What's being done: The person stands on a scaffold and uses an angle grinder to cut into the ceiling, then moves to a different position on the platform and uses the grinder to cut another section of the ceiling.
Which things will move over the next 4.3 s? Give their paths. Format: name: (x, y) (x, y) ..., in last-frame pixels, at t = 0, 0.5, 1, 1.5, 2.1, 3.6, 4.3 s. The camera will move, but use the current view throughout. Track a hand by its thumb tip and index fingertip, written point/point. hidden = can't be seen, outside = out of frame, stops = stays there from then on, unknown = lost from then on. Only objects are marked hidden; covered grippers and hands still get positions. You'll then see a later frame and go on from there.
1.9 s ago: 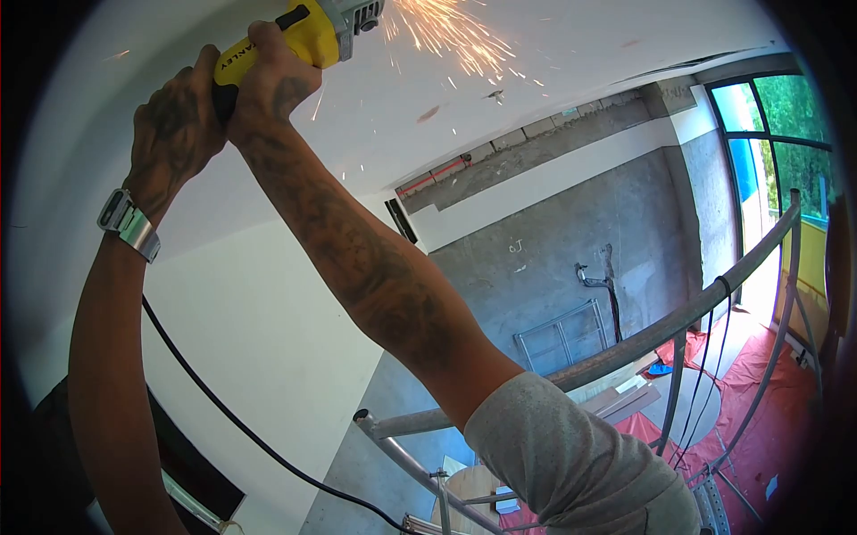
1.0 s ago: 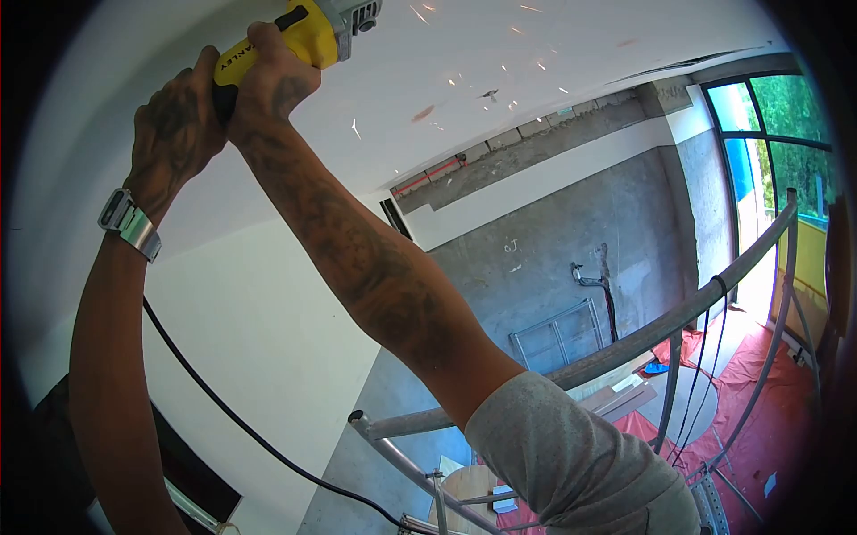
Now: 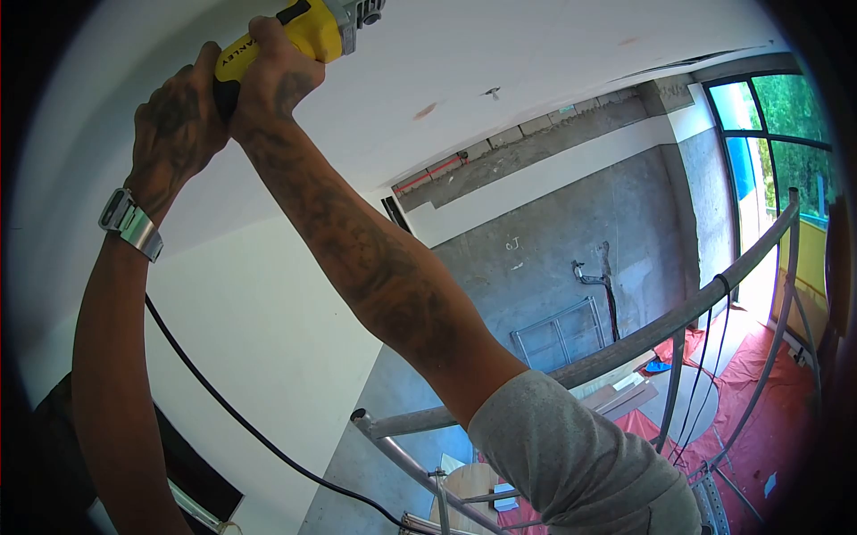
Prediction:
yellow corded angle grinder: (300, 35) (346, 115) (543, 405) (718, 448) (741, 449) (337, 78) (327, 32)
left hand: (227, 90)/(208, 74) (280, 180)/(253, 167) (495, 455)/(480, 433) (506, 479)/(498, 460) (533, 521)/(532, 502) (265, 154)/(248, 98) (242, 83)/(236, 56)
right hand: (261, 27)/(280, 27) (306, 111)/(319, 110) (541, 413)/(529, 394) (733, 448)/(728, 413) (752, 455)/(754, 417) (308, 68)/(314, 74) (300, 12)/(318, 18)

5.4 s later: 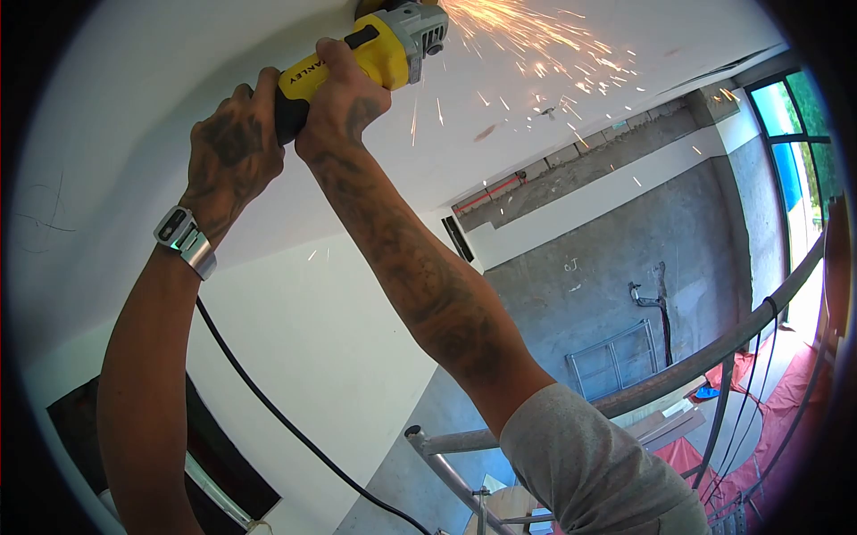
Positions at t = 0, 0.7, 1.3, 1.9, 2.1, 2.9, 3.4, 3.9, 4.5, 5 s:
yellow corded angle grinder: (362, 59) (357, 62) (358, 68) (353, 61) (349, 59) (344, 68) (352, 71) (350, 72) (356, 105) (600, 360)
left hand: (279, 112)/(268, 87) (274, 121)/(264, 90) (267, 134)/(261, 97) (269, 123)/(257, 93) (268, 119)/(255, 91) (263, 126)/(253, 94) (268, 131)/(258, 95) (264, 133)/(256, 93) (283, 163)/(268, 131) (535, 429)/(519, 385)
right hand: (326, 44)/(344, 46) (321, 49)/(340, 50) (319, 55)/(337, 57) (312, 51)/(333, 48) (309, 50)/(328, 46) (304, 56)/(325, 54) (313, 59)/(330, 59) (308, 61)/(325, 58) (313, 94)/(334, 87) (607, 367)/(588, 340)

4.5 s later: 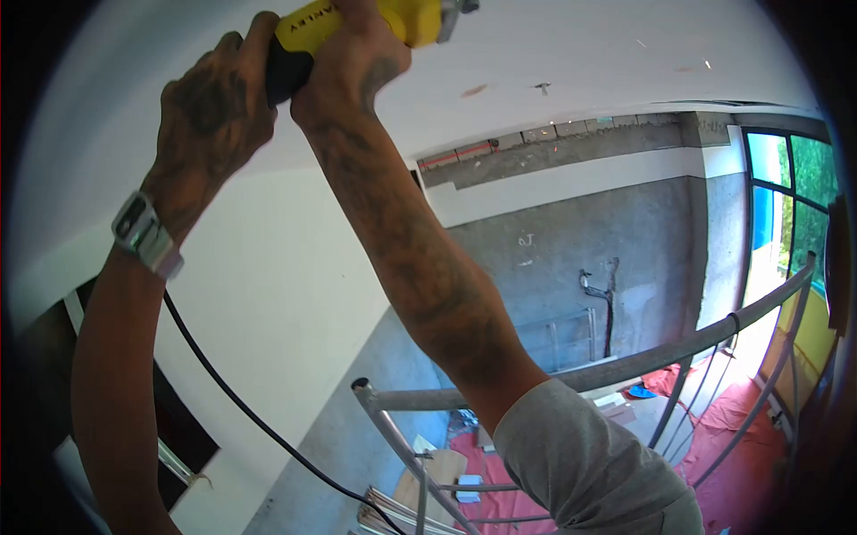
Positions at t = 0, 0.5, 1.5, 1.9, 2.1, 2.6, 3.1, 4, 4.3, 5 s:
yellow corded angle grinder: (379, 19) (582, 342) (687, 531) outside outside hidden hidden hidden hidden outside
left hand: (274, 69)/(267, 30) (505, 404)/(496, 356) unknown
right hand: outside (587, 350)/(568, 319) unknown

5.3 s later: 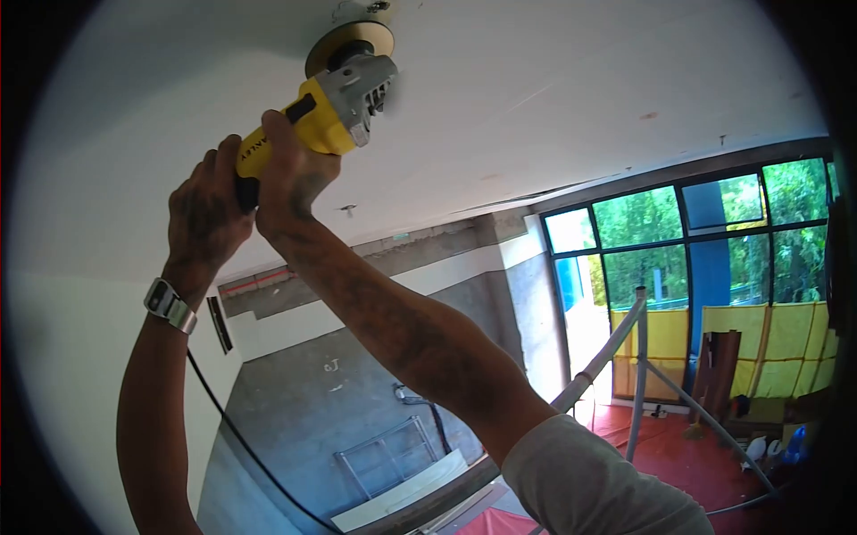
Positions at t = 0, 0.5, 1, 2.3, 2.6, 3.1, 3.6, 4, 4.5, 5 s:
yellow corded angle grinder: (311, 118) (295, 86) (300, 75) (299, 87) (302, 85) (305, 84) (301, 77) (306, 80) (308, 85) (311, 86)
left hand: (249, 185)/(236, 141) (223, 137)/(211, 106) (225, 133)/(215, 95) (225, 146)/(216, 106) (227, 143)/(218, 104) (226, 141)/(218, 101) (220, 141)/(210, 99) (223, 143)/(215, 98) (228, 138)/(218, 104) (230, 149)/(222, 104)
right hand: (271, 115)/(297, 110) (257, 72)/(280, 75) (256, 63)/(293, 62) (260, 77)/(292, 77) (262, 75)/(291, 76) (263, 72)/(295, 72) (261, 65)/(291, 66) (267, 66)/(294, 69) (271, 69)/(295, 74) (271, 74)/(298, 76)

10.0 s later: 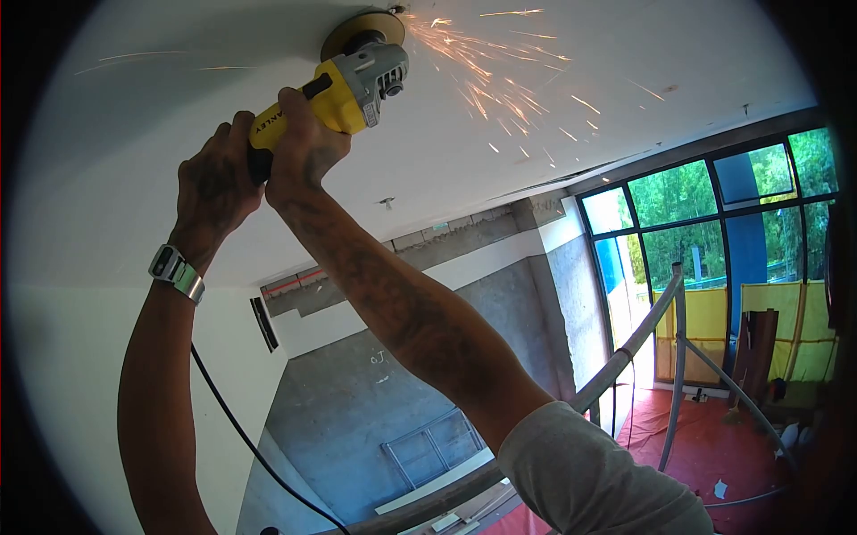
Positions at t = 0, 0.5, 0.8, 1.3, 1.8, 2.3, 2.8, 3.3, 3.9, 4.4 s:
yellow corded angle grinder: (324, 102) (332, 91) (335, 90) (337, 86) stops
left hand: (263, 157)/(248, 127) (269, 151)/(253, 122) (268, 148)/(254, 119) (272, 143)/(256, 117) stops
right hand: (288, 96)/(308, 93) (294, 81)/(314, 83) (296, 79)/(315, 81) (297, 78)/(316, 79) (298, 78)/(319, 79) (297, 81)/(319, 81) (297, 80)/(318, 78) stops

